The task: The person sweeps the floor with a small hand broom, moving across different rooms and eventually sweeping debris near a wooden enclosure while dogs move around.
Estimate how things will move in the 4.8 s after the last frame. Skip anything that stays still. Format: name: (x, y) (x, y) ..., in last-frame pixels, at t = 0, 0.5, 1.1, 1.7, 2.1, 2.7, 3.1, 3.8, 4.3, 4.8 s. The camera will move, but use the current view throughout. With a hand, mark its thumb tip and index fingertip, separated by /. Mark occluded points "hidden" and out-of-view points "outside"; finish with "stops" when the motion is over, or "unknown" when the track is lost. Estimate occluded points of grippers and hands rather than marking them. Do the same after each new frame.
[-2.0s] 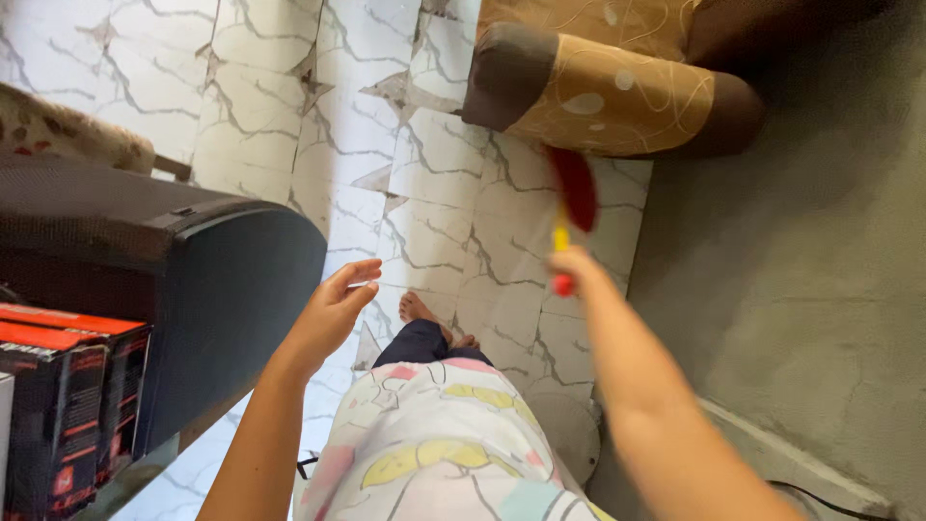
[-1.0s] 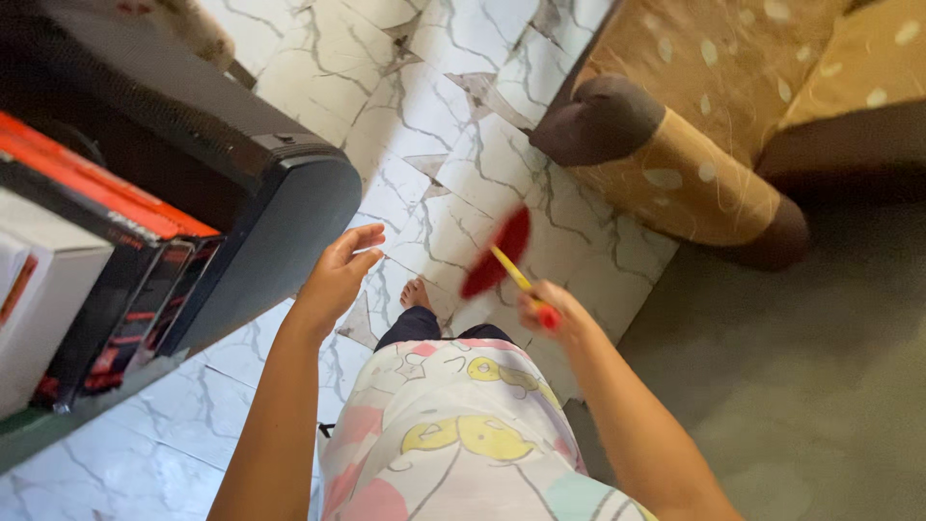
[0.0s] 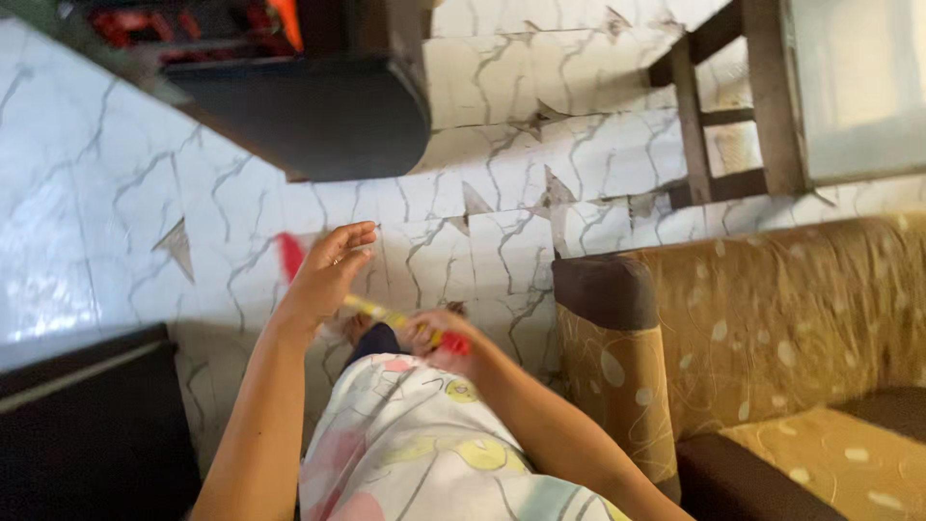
red broom with yellow handle: (357, 302) (491, 241) (337, 266) (469, 258) (465, 237) (566, 174) (595, 116) (528, 116) (517, 46) (596, 1)
left hand: (366, 254)/(372, 228) (313, 296)/(317, 266) (265, 333)/(272, 300) (346, 280)/(351, 253) (404, 246)/(408, 223) (486, 110)/(493, 100) (478, 68)/(484, 61) (492, 24)/(493, 13) (517, 25)/(509, 20) outside
right hand: (430, 320)/(431, 325) (505, 309)/(501, 309) (412, 269)/(406, 274) (500, 321)/(497, 325) (515, 257)/(518, 259) (622, 250)/(606, 251) (597, 154)/(602, 158) (602, 131)/(589, 141) (566, 48)/(561, 54) (598, 69)/(603, 69)

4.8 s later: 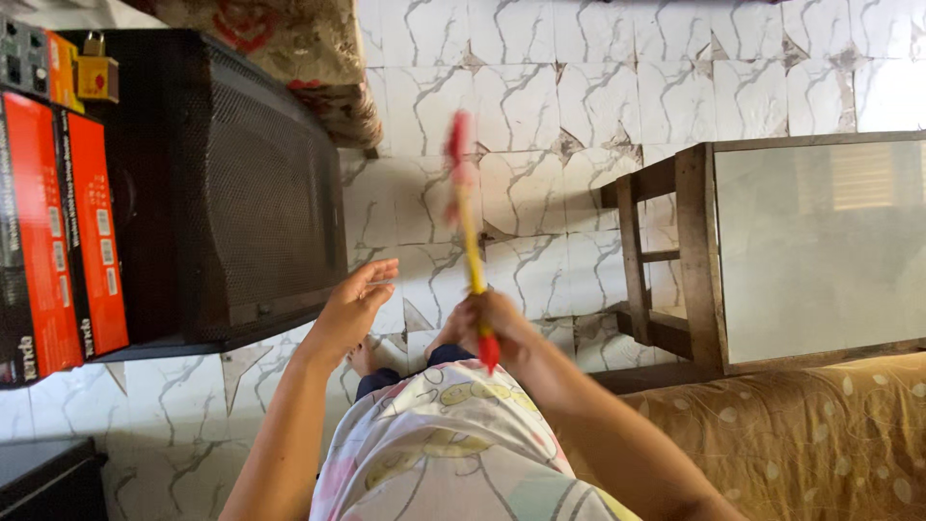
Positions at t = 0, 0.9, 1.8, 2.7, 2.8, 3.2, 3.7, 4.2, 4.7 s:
red broom with yellow handle: (469, 234) (574, 257) (583, 327) (609, 236) (597, 214) (616, 163) (564, 163) (557, 82) (534, 81)
left hand: (389, 290)/(395, 266) (495, 187)/(510, 177) (571, 195)/(585, 200) (545, 121)/(553, 118) (545, 117)/(553, 112) (531, 113)/(542, 104) (503, 107)/(511, 97) (436, 75)/(445, 64) outside
right hand: (469, 303)/(473, 303) (593, 377)/(585, 357) (545, 420)/(537, 420) (598, 279)/(596, 282) (595, 253)/(592, 256) (587, 217)/(582, 224) (588, 200)/(594, 202) (548, 134)/(559, 146) (555, 103)/(560, 107)

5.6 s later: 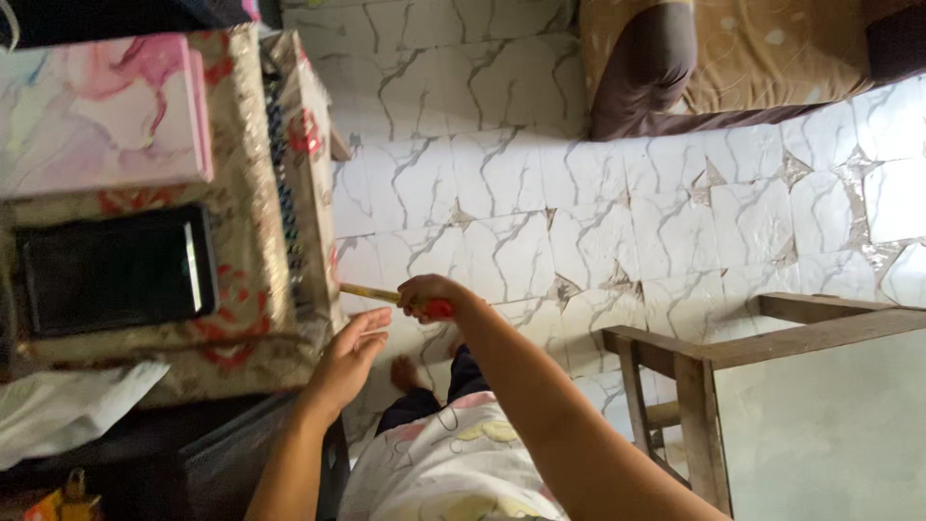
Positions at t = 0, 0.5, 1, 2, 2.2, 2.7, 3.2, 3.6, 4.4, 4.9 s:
red broom with yellow handle: (365, 292) (634, 286) (482, 194) (418, 91) (360, 54) (597, 91) (765, 187) (776, 202) (780, 212) (725, 196)
left hand: (382, 337)/(389, 312) (478, 270)/(488, 251) (470, 174)/(485, 163) (397, 51)/(411, 45) (401, 40)/(416, 24) (540, 84)/(553, 76) (699, 97)/(712, 98) (748, 79)/(754, 91) (814, 73)/(815, 91) (834, 19)/(834, 35)
right hand: (411, 291)/(402, 292) (681, 338)/(683, 349) (513, 261)/(509, 259) (438, 169)/(437, 173) (384, 119)/(392, 129) (604, 149)/(593, 152) (753, 239)/(750, 241) (718, 279)/(720, 281) (712, 223)/(694, 232) (705, 228)/(704, 239)

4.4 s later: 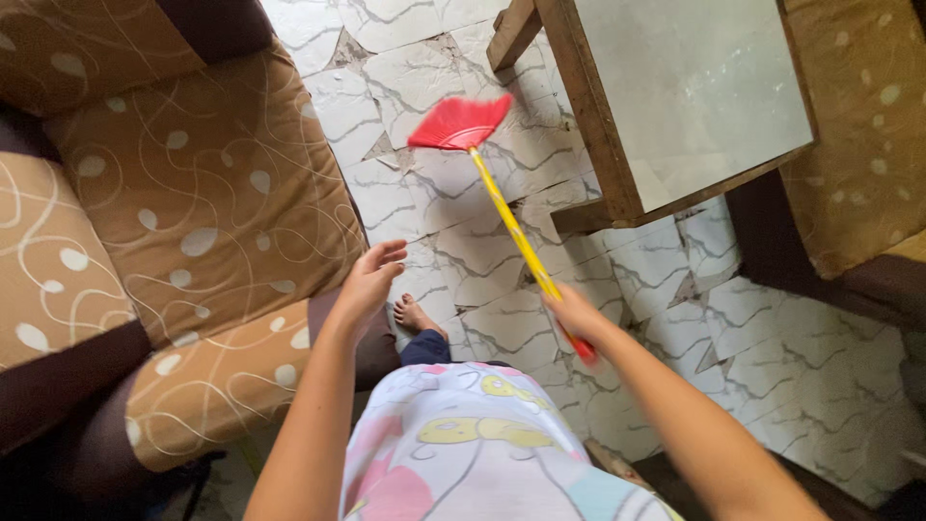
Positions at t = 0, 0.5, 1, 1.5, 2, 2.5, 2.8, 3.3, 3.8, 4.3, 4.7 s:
red broom with yellow handle: (502, 210) (505, 278) (421, 149) (417, 171) (406, 29) (562, 156) (559, 76) (464, 101) (494, 102) outside outside
left hand: (396, 268)/(402, 245) (330, 259)/(332, 236) (314, 258)/(309, 237) (349, 189)/(340, 170) (401, 164)/(396, 142) (459, 64)/(471, 46) (379, 73)/(390, 60) (339, 38)/(352, 26) (344, 19)/(356, 3) (304, 7)/outside outside
right hand: (543, 297)/(550, 306) (554, 310)/(569, 315) (475, 214)/(486, 227) (440, 178)/(438, 175) (444, 98)/(451, 107) (576, 166)/(581, 167) (532, 71)/(542, 79) (459, 159)/(465, 159) (531, 171)/(550, 178) (409, 17)/(422, 13) outside

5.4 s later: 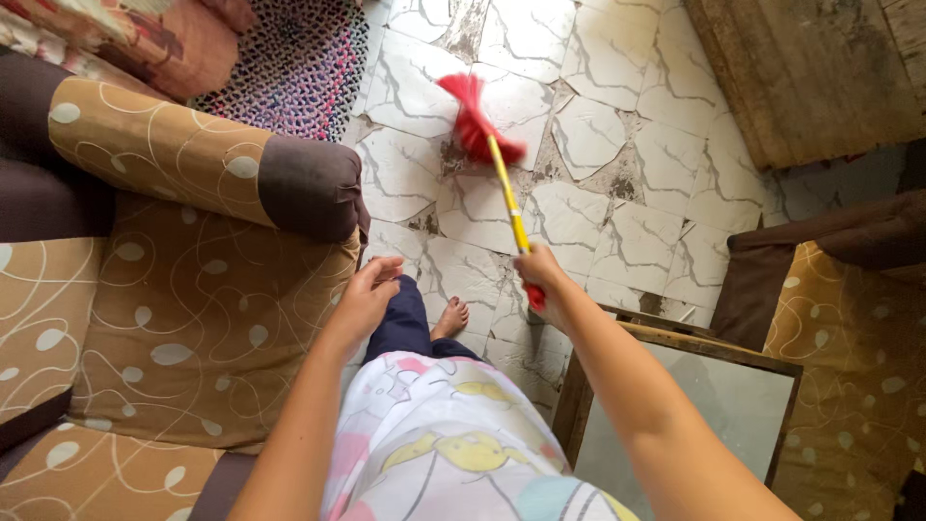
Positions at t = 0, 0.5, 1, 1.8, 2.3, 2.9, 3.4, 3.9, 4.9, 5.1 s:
red broom with yellow handle: (506, 185) (488, 236) (510, 238) (431, 125) (456, 23) outside outside outside outside outside
left hand: (395, 286)/(402, 261) (372, 203)/(384, 181) (392, 170)/(408, 152) (309, 117)/(317, 97) outside outside outside outside outside outside
right hand: (516, 266)/(518, 268) (522, 327)/(526, 315) (558, 362)/(552, 338) (491, 202)/(481, 203) (483, 89)/(487, 93) (429, 2)/(423, 13) outside outside outside (409, 61)/(410, 65)

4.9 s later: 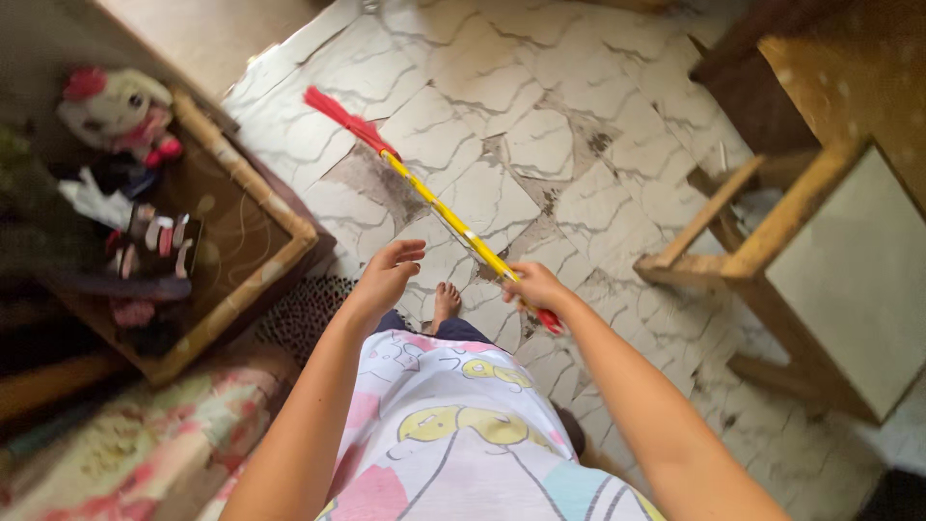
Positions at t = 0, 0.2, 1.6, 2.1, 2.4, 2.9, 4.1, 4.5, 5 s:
red broom with yellow handle: (434, 204) (486, 243) (622, 349) (523, 249) (499, 197) (709, 347) (636, 157) (793, 128) (759, 146)
left hand: (414, 267)/(423, 245) (414, 249)/(429, 231) (448, 228)/(464, 217) (477, 208)/(488, 194) (500, 210)/(510, 197) (565, 183)/(576, 178) (647, 112)/(651, 106) (689, 102)/(688, 95) (675, 118)/(671, 111)
right hand: (506, 288)/(501, 281) (561, 360)/(559, 358) (626, 456)/(638, 440) (545, 317)/(545, 318) (534, 288)/(532, 277) (721, 423)/(726, 423) (654, 227)/(648, 218) (811, 215)/(809, 200) (822, 210)/(810, 200)

